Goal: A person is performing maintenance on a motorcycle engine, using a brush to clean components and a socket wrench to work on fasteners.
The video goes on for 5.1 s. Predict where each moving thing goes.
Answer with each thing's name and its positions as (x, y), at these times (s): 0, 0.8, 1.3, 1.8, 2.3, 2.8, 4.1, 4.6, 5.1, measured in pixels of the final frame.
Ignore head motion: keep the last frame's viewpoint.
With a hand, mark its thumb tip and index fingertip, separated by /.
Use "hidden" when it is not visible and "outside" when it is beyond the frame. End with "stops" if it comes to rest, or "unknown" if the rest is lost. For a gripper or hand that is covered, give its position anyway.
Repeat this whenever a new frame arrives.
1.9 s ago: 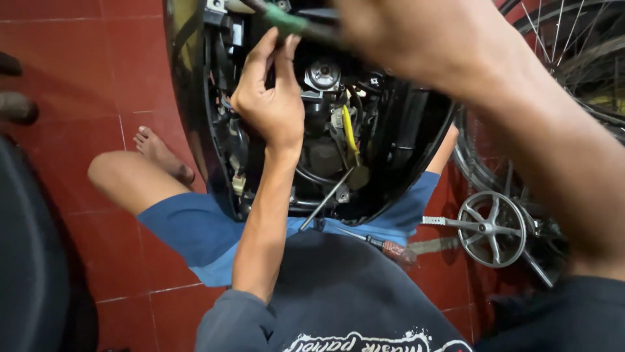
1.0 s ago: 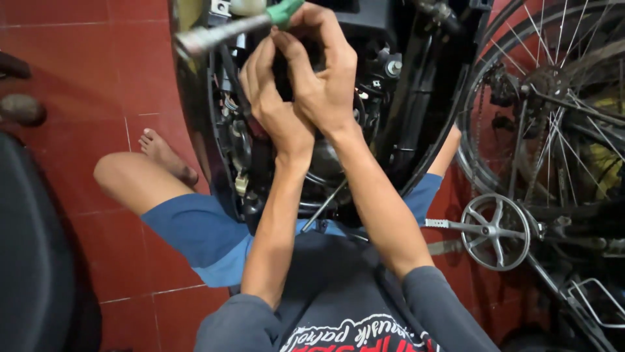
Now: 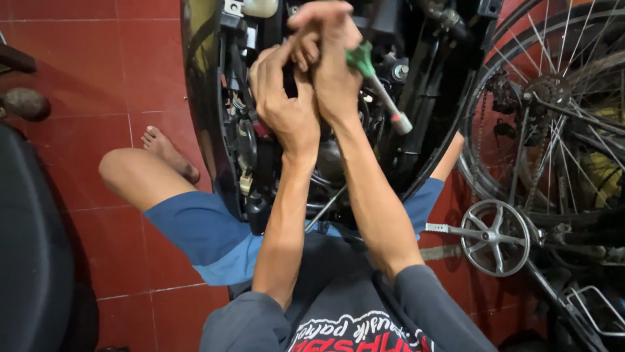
Y-shaped socket wrench with green hub: (361, 59) (288, 18) (305, 10) (303, 9) (310, 11) (283, 14) (326, 12) (316, 14) (320, 12)
left hand: (304, 70)/(292, 46) (305, 60)/(292, 49) (306, 59)/(270, 36) (319, 58)/(280, 29) (318, 54)/(282, 32) (311, 56)/(279, 35) (309, 48)/(293, 49) (305, 50)/(291, 50) (301, 61)/(292, 48)
right hand: (337, 18)/(295, 26) (291, 30)/(299, 3) (297, 24)/(288, 6) (299, 25)/(294, 9) (290, 30)/(295, 27) (286, 38)/(286, 20) (293, 37)/(300, 21) (287, 36)/(290, 19) (307, 27)/outside

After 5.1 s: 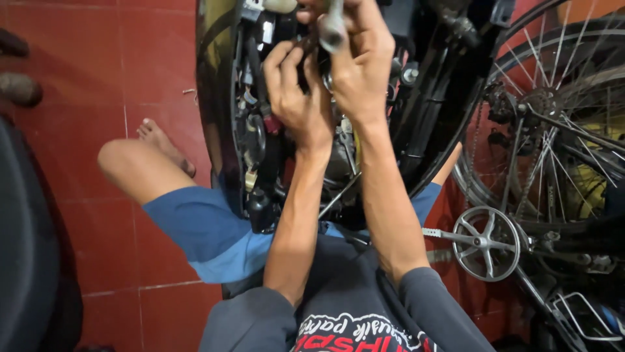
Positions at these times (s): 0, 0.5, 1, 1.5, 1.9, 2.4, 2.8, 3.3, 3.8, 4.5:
Y-shaped socket wrench with green hub: (335, 12) outside (326, 11) (331, 1) (317, 4) (359, 2) (337, 5) (341, 9) (344, 8) (328, 9)
left hand: (312, 59)/(304, 46) (319, 57)/(302, 55) (315, 55)/(305, 57) (312, 57)/(304, 43) (317, 53)/(307, 64) (312, 62)/(309, 42) (312, 55)/(306, 63) (318, 59)/(306, 40) (315, 53)/(309, 62) (314, 51)/(309, 51)
right hand: (323, 26)/outside (316, 22)/outside (302, 34)/(310, 6) (319, 21)/outside (305, 33)/(316, 5) (319, 28)/(329, 8) (326, 32)/outside (319, 25)/(330, 2) (315, 29)/(327, 6) (317, 25)/(334, 6)

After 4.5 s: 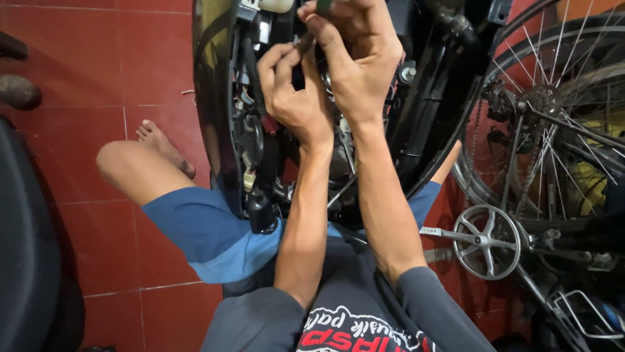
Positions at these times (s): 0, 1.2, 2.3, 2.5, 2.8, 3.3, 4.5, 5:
Y-shaped socket wrench with green hub: (324, 5) (329, 5) (356, 2) (346, 11) (339, 3) (329, 11) (386, 38) (416, 239)
left hand: (310, 48)/(306, 48) (310, 54)/(305, 57) (309, 62)/(304, 45) (311, 54)/(305, 43) (314, 59)/(304, 43) (316, 52)/(301, 44) (351, 92)/(342, 82) (387, 228)/(389, 224)
right hand: (312, 22)/(329, 2) (315, 20)/outside (326, 22)/outside (314, 32)/(320, 8) (325, 18)/outside (306, 31)/(319, 4) (356, 62)/(372, 22) (382, 236)/(399, 230)

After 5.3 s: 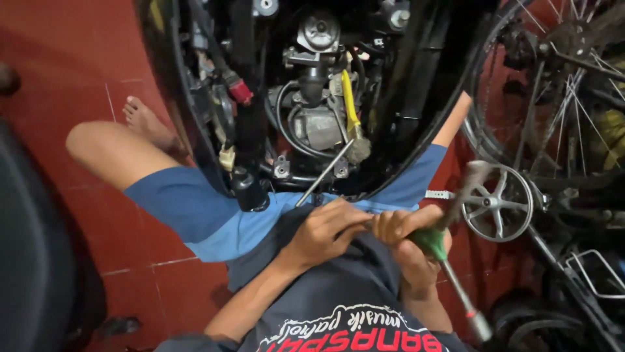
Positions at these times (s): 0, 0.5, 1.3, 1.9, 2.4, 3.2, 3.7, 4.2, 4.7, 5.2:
Y-shaped socket wrench with green hub: (430, 242) (450, 247) (380, 202) (373, 206) (373, 207) (371, 204) (445, 140) outside (313, 153) (326, 105)
small silver bolt: hidden (319, 205) (291, 178) (312, 164) (310, 159) (292, 75) outside (257, 80) (202, 173) (209, 186)
left hand: (368, 222)/(373, 215) (322, 202)/(319, 203) (289, 182)/(291, 162) (318, 165)/(314, 158) (305, 163)/(306, 158) (285, 75)/(275, 59) outside unknown
right hand: (405, 245)/(402, 237) (447, 232)/(404, 240) (366, 204)/(360, 176) (359, 206)/(353, 186) (354, 208)/(349, 190) (353, 207)/(348, 186) (410, 137)/(436, 76) outside (319, 163)/(312, 120) (319, 115)/(322, 111)

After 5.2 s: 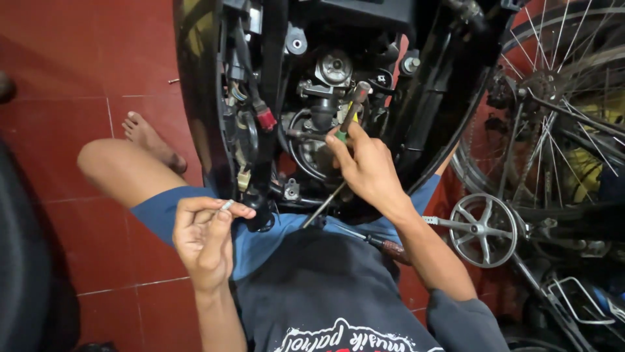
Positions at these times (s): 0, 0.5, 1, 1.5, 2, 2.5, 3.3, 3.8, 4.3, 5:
Y-shaped socket wrench with green hub: (342, 135) (314, 108) (321, 104) (299, 100) (299, 118) stops
yellow-handled brush: (355, 117) (355, 117) (355, 117) (355, 117) (355, 117) (364, 109) (428, 212) (423, 238) (431, 262) (404, 254)
small silver bolt: (226, 206) (247, 206) (255, 203) (273, 202) (304, 191) (311, 181) (334, 199) (336, 204) (339, 210) (318, 203)
left hand: (224, 214)/(216, 203) (242, 212)/(238, 204) (253, 211)/(249, 204) (268, 208)/(265, 200) (298, 194)/(296, 188) (309, 191)/(305, 180) (330, 205)/(325, 200) (334, 208)/(330, 209) (340, 211)/(336, 214) (316, 207)/(314, 205)
right hand: (332, 142)/(334, 138) (300, 104)/(308, 106) (307, 107)/(317, 100) (290, 104)/(307, 94) (350, 136)/(358, 121) (354, 149)/(360, 107) (369, 206)/(393, 194) (359, 203)/(379, 209) (360, 224)/(373, 227) (344, 222)/(344, 226)

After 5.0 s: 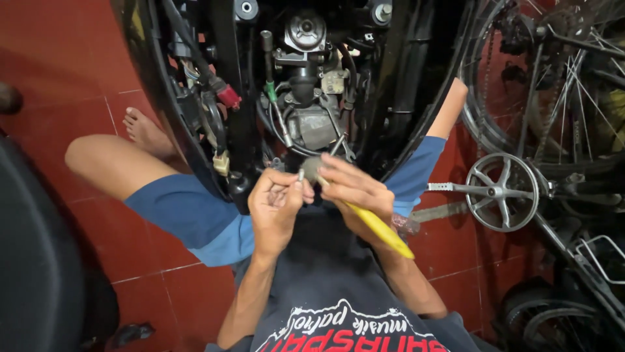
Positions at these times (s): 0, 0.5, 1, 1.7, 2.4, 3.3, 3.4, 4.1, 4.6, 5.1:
yellow-handled brush: (363, 214) (361, 221) (367, 219) (372, 216) (400, 205) (378, 155) (367, 143) (393, 203) (384, 191) (383, 201)
small silver bolt: (301, 177) hidden hidden (305, 170) (316, 184) hidden hidden (307, 181) (316, 185) (300, 175)
left hand: (299, 181)/(298, 179) (302, 186)/(300, 180) (301, 185)/(301, 180) (305, 183)/(300, 176) (316, 190)/(311, 188) (327, 199)/(332, 207) (326, 205)/(328, 213) (292, 189)/(309, 187) (307, 195)/(320, 194) (290, 180)/(288, 174)
right hand: (321, 191)/(321, 196) (322, 199)/(319, 206) (325, 197)/(323, 203) (330, 195)/(333, 194) (353, 184)/(360, 183) (348, 154)/(345, 157) (343, 150)/(338, 153) (348, 184)/(355, 188) (350, 171)/(358, 178) (339, 179)/(345, 173)

